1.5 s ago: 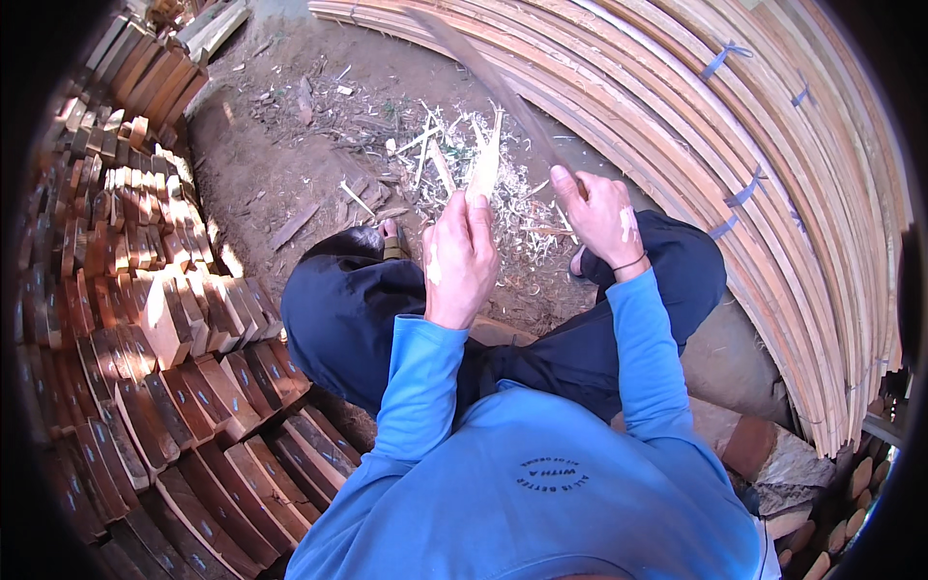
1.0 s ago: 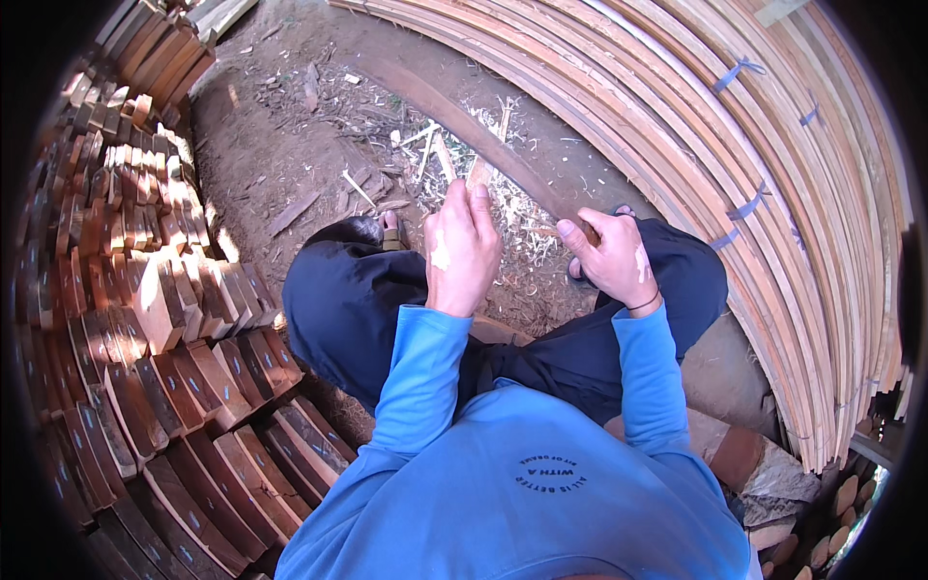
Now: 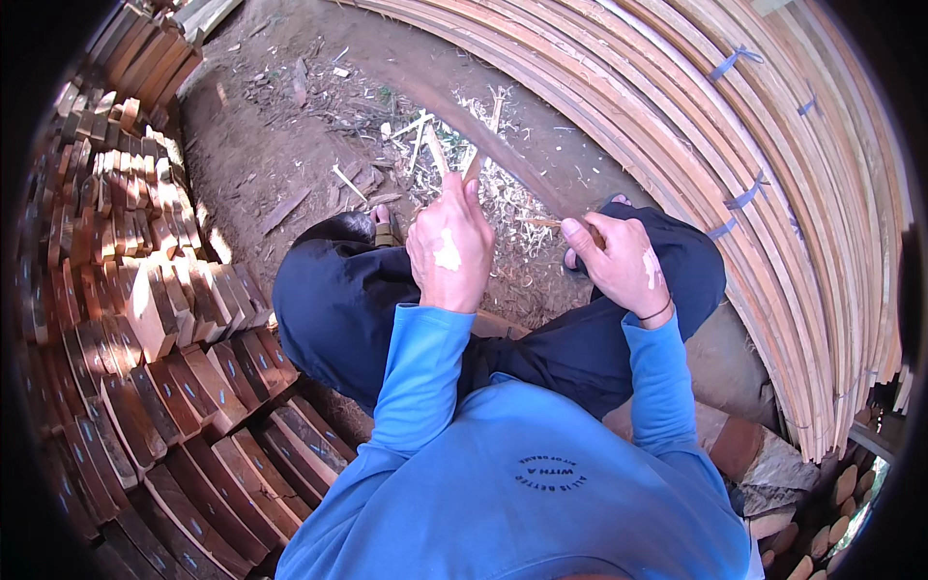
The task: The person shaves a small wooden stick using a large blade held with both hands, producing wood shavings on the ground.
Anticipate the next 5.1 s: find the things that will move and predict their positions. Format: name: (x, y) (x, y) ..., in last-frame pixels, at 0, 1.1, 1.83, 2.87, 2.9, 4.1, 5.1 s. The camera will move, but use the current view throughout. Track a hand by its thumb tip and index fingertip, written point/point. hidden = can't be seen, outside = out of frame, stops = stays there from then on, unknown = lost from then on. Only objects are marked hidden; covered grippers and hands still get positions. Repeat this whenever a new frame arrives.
long machete with wooden handle: (484, 141) (473, 147) (479, 136) (474, 128) (486, 116) (536, 89) (450, 161)
small pale pointed wooden stick: (470, 175) (465, 177) (470, 176) (472, 173) (473, 173) (471, 171) (474, 196)
right hand: (562, 221)/(587, 247) (555, 230)/(587, 255) (558, 218)/(589, 243) (558, 197)/(590, 229) (560, 187)/(591, 218) (583, 172)/(599, 209) (539, 225)/(562, 228)

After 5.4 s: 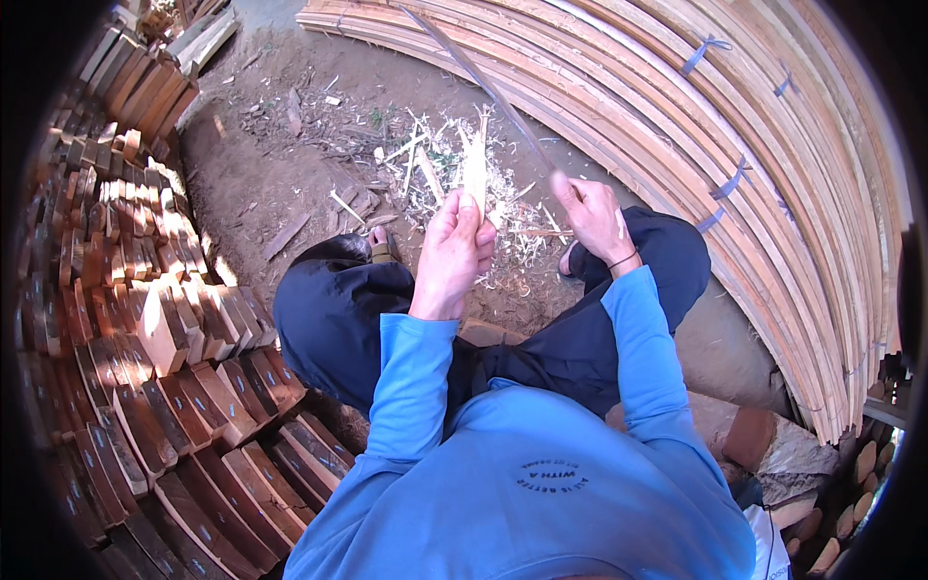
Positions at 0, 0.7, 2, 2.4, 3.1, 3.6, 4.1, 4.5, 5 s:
long machete with wooden handle: (496, 96) (441, 157) (510, 82) (470, 145) (484, 93) (460, 174) (517, 96) (483, 150) (498, 111)
small pale pointed wooden stick: (474, 186) (459, 190) (468, 194) (461, 188) (473, 191) (454, 195) (465, 189) (456, 188) (486, 197)
left hand: (476, 195)/(489, 213) (455, 185)/(474, 208) (468, 203)/(481, 223) (458, 199)/(462, 218) (474, 202)/(480, 225) (453, 202)/(450, 211) (460, 198)/(466, 225) (452, 198)/(465, 224) (479, 203)/(488, 232)
right hand: (549, 179)/(564, 206) (532, 221)/(552, 231) (556, 157)/(567, 204) (555, 227)/(580, 248) (532, 167)/(554, 198) (538, 245)/(576, 261) (569, 179)/(586, 221) (559, 228)/(577, 246) (550, 193)/(570, 222)

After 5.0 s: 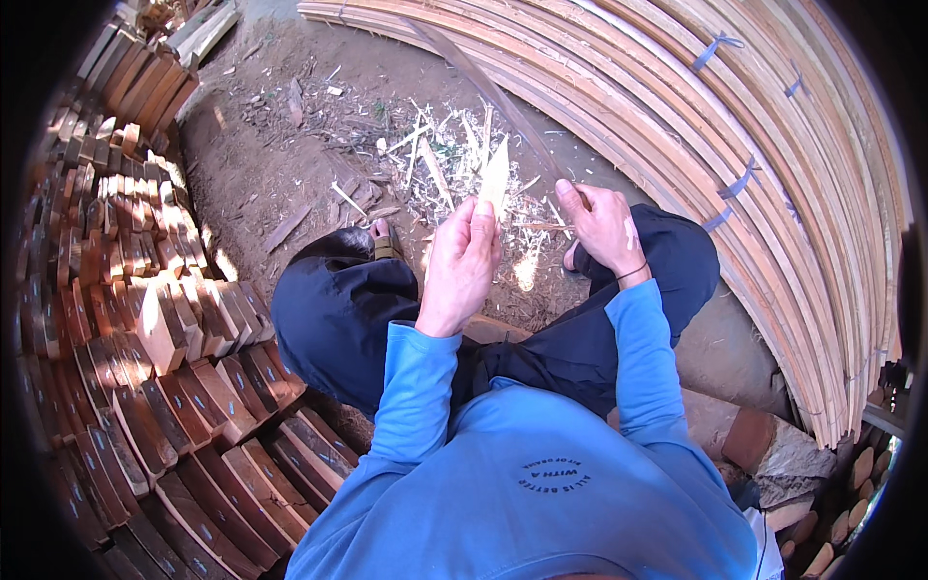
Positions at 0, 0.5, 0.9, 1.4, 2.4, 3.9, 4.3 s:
long machete with wooden handle: (503, 103) (478, 141) (456, 191) (474, 113) (478, 128) (477, 107) (485, 125)
small pale pointed wooden stick: (490, 193) (466, 191) (449, 204) (463, 188) stops
left hand: (483, 199)/(492, 229) (456, 185)/(491, 204) (450, 197)/(454, 194) (459, 199)/(464, 209) (461, 204)/(457, 212) (464, 205)/(462, 215) (461, 193)/(470, 210)
right hand: (557, 188)/(576, 218) (561, 230)/(580, 251) (549, 260)/(582, 260) (532, 188)/(568, 209) (553, 211)/(580, 240) (542, 185)/(574, 216) (569, 215)/(593, 241)

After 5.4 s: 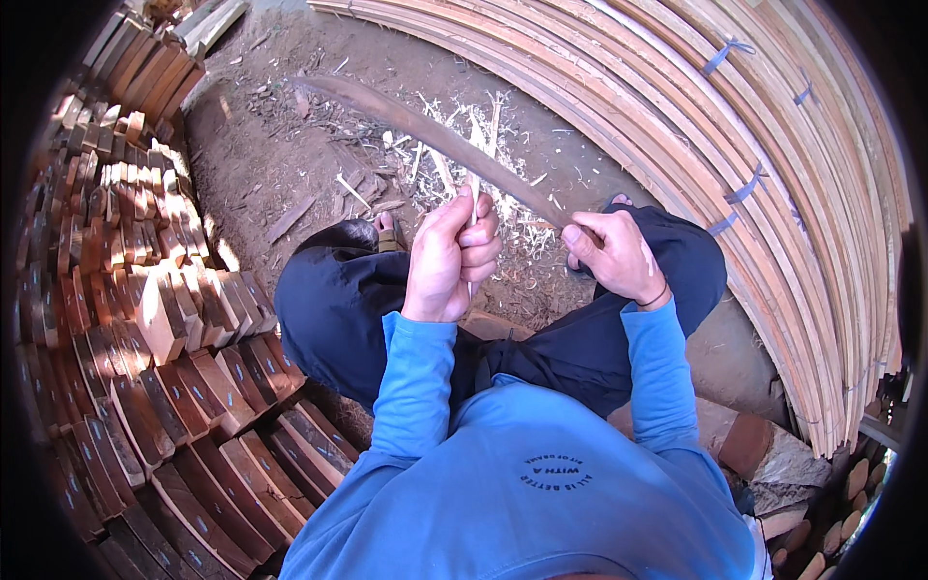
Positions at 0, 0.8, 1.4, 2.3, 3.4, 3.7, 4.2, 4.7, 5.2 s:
long machete with wooden handle: (452, 146) (511, 102) (455, 170) (478, 117) (488, 118) (469, 170) (520, 92) (465, 173) (518, 89)
left hand: (462, 186)/(478, 212) (469, 182)/(502, 201) (459, 194)/(468, 209) (464, 201)/(462, 206) (468, 199)/(464, 210) (470, 202)/(465, 216) (463, 191)/(468, 207) stops
right hand: (559, 227)/(577, 245) (578, 197)/(597, 236) (544, 238)/(581, 242) (558, 204)/(589, 230) (554, 197)/(577, 231) (544, 237)/(575, 258) (559, 163)/(580, 203) (540, 245)/(577, 264) (557, 151)/(580, 188)

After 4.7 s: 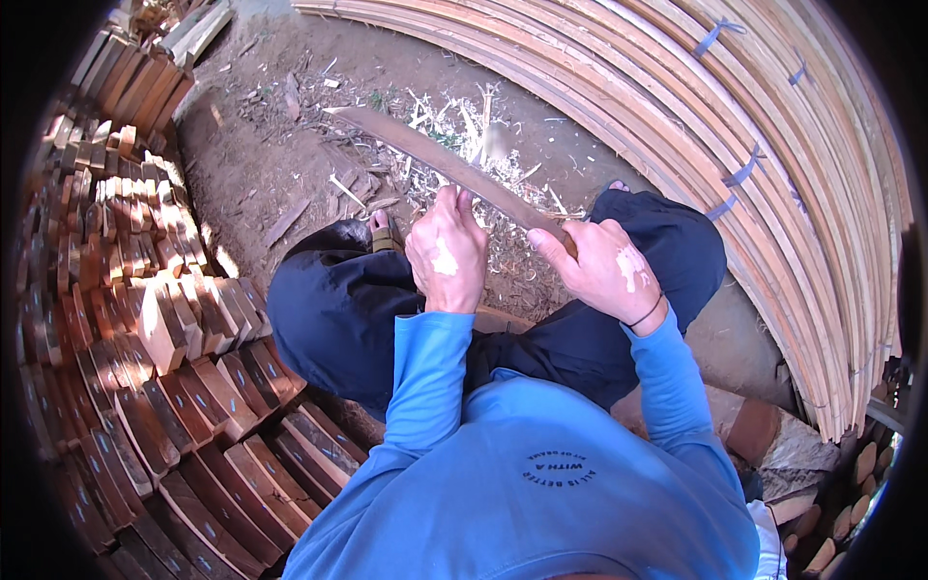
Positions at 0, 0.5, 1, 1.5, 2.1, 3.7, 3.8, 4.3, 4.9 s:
long machete with wooden handle: (452, 167) (503, 79) (473, 124) (446, 170) (456, 141) (498, 99) (493, 101) (451, 174) (444, 108)
small pale pointed wooden stick: (460, 190) (456, 173) (456, 176) (452, 197) (468, 184) (461, 177) (461, 177) (434, 187) (469, 195)
left hand: (463, 193)/(457, 202) (456, 186)/(462, 199) (450, 180)/(465, 202) (446, 185)/(457, 207) (462, 185)/(477, 206) (462, 191)/(461, 200) (462, 192)/(459, 200) (438, 184)/(459, 197) (472, 200)/(483, 224)
right hand: (532, 237)/(571, 253) (546, 140)/(572, 176) (567, 207)/(582, 226) (549, 228)/(576, 238) (561, 213)/(580, 232) (565, 184)/(581, 225) (566, 189)/(581, 229) (554, 256)/(578, 256) (518, 181)/(546, 198)

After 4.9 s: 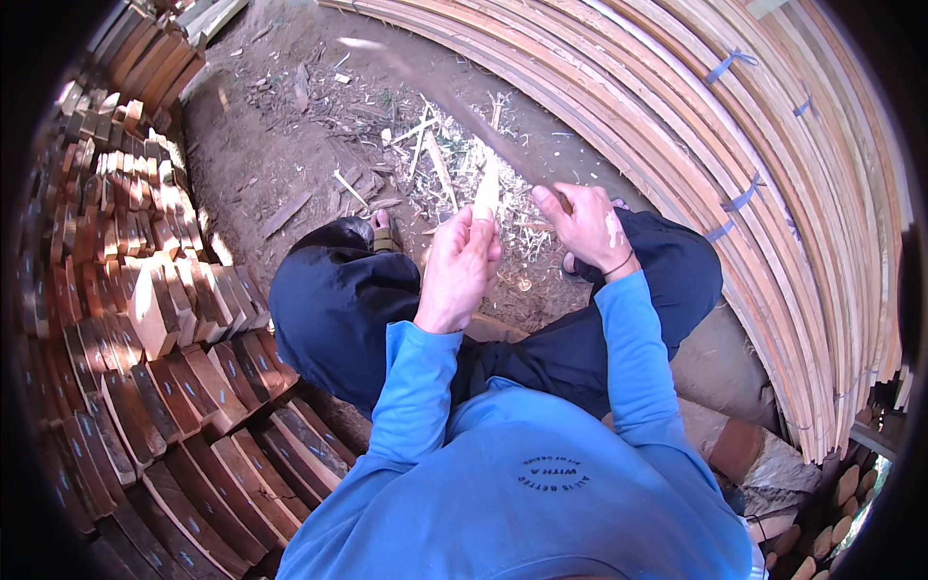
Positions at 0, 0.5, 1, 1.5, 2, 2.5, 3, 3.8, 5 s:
long machete with wooden handle: (464, 115) (454, 166) (515, 96) (456, 175) (500, 104) (466, 169) (479, 118) (487, 113) (521, 106)
small pale pointed wooden stick: (484, 203) (475, 197) (483, 189) (470, 203) (476, 186) (475, 197) (479, 190) (484, 191) (486, 184)
left hand: (487, 209)/(495, 234) (477, 192)/(490, 215) (483, 195)/(495, 223) (470, 202)/(473, 215) (477, 203)/(476, 217) (477, 203)/(477, 215) (480, 203)/(479, 219) (483, 201)/(495, 227) (491, 191)/(508, 213)
right hand: (531, 194)/(554, 213) (553, 243)/(575, 250) (566, 188)/(578, 221) (545, 250)/(579, 249) (552, 180)/(582, 206) (545, 244)/(578, 252) (544, 192)/(574, 221) (559, 199)/(580, 229) (586, 207)/(600, 242)

